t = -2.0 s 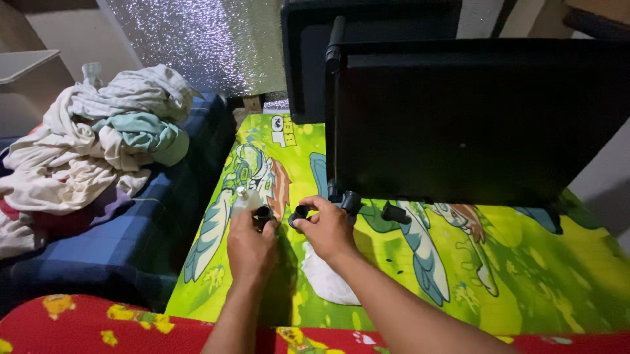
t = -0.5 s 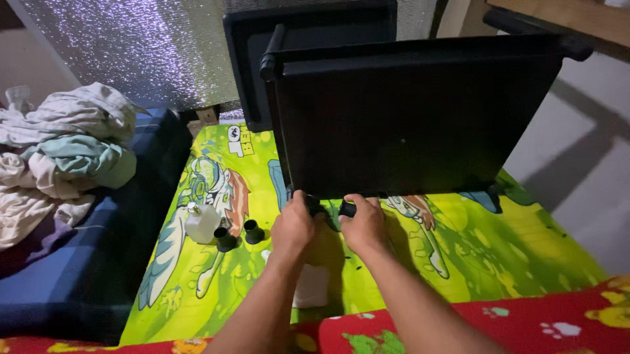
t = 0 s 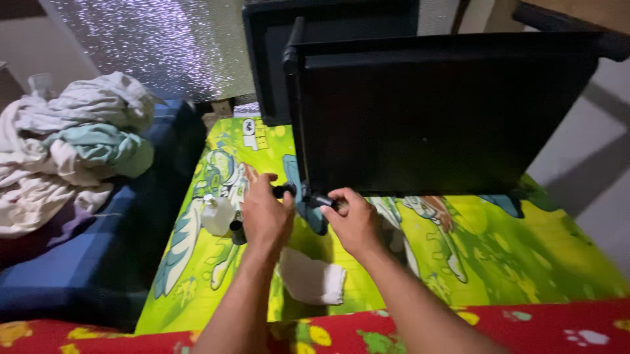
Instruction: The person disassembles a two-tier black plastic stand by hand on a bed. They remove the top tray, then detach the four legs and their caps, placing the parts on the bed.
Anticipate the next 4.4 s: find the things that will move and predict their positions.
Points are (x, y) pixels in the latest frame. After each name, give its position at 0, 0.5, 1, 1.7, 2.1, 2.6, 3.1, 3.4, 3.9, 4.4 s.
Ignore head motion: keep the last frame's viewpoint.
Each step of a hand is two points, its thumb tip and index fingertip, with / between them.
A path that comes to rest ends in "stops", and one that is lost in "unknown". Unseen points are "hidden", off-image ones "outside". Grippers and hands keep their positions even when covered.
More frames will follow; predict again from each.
black plastic tray with legs: (433, 120) (433, 120) (433, 120) (411, 125) (406, 130) (410, 145) (409, 143) (412, 120) (395, 156) (396, 173)
black plastic leg tube: (295, 34) (295, 34) (295, 34) (297, 35) (301, 39) (295, 37) (298, 35) (286, 15) (283, 109) (284, 155)
black plastic leg cap: (283, 191) (250, 202) hidden hidden hidden (266, 224) stops
black plastic leg cap: (326, 202) (275, 199) (274, 209) stops
left hand: (287, 193)/(275, 178) (251, 204)/(248, 192) (249, 193)/(243, 183) (280, 57)/(288, 86) (284, 66)/(294, 74) (291, 70)/(289, 101) (309, 87)/(290, 112) (295, 99)/(280, 108) (311, 175)/(296, 166) (306, 201)/(298, 194)
right hand: (324, 210)/(331, 197) (279, 202)/(275, 185) (279, 181)/(288, 175) (467, 55)/(532, 49) (540, 38)/(619, 28) (587, 66)/(621, 88) (595, 82)/(616, 98) (602, 93)/(629, 82) (525, 179)/(566, 150) (500, 199)/(550, 183)

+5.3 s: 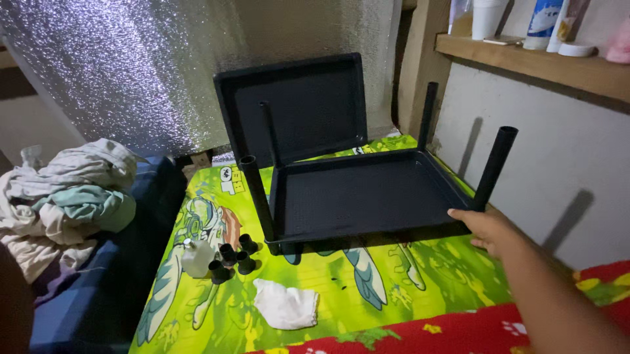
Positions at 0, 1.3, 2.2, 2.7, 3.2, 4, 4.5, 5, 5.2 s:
black plastic tray with legs: (362, 197) (359, 199) (360, 204) (364, 215) (366, 223) (367, 218) stops
black plastic leg tube: (259, 199) (259, 199) (256, 216) (252, 228) (252, 234) (253, 229) (253, 228) (254, 229) (255, 220)
left hand: (191, 98)/(202, 115) (266, 209)/(232, 201) (280, 245)/(271, 246) (278, 258)/(270, 259) (280, 271)/(269, 264) (276, 263)/(271, 246) (272, 263)/(268, 249) (272, 262)/(265, 252) (273, 257)/(264, 247)
right hand: (448, 212)/(468, 208) (454, 213)/(457, 232) (443, 223)/(445, 224) (452, 237)/(454, 239) (432, 244)/(440, 258) (281, 271)/(276, 253) (282, 274)/(275, 264) (281, 274)/(274, 261) (280, 269)/(274, 254)

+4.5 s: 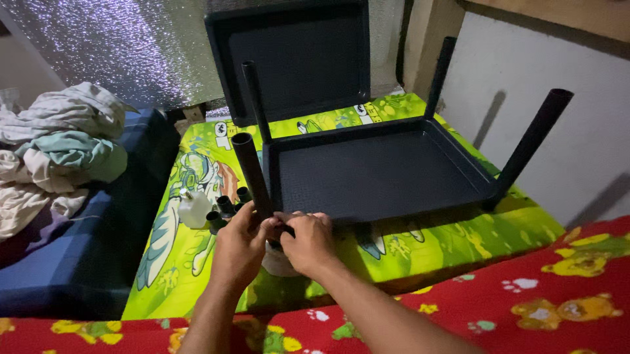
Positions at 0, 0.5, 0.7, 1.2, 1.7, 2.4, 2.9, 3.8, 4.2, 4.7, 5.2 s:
black plastic leg tube: (254, 179) (255, 180) (256, 170) (308, 159) (346, 194) (363, 201) stops
left hand: (272, 220)/(267, 205) (272, 218)/(265, 209) (273, 214)/(263, 203) (291, 205)/(290, 197) (299, 218)/(299, 202) (306, 203)/(308, 175) (286, 210)/(275, 189) (273, 220)/(266, 219) (276, 213)/(269, 210) (251, 201)/(235, 211) (209, 202)/(161, 209)
right hand: (282, 231)/(275, 221) (281, 231)/(274, 218) (280, 226)/(274, 211) (292, 205)/(290, 220) (327, 203)/(325, 215) (370, 190)/(364, 201) (389, 185)/(386, 195) (438, 200)/(455, 212) (442, 197)/(459, 202) (433, 192)/(437, 204) (293, 205)/(315, 194)

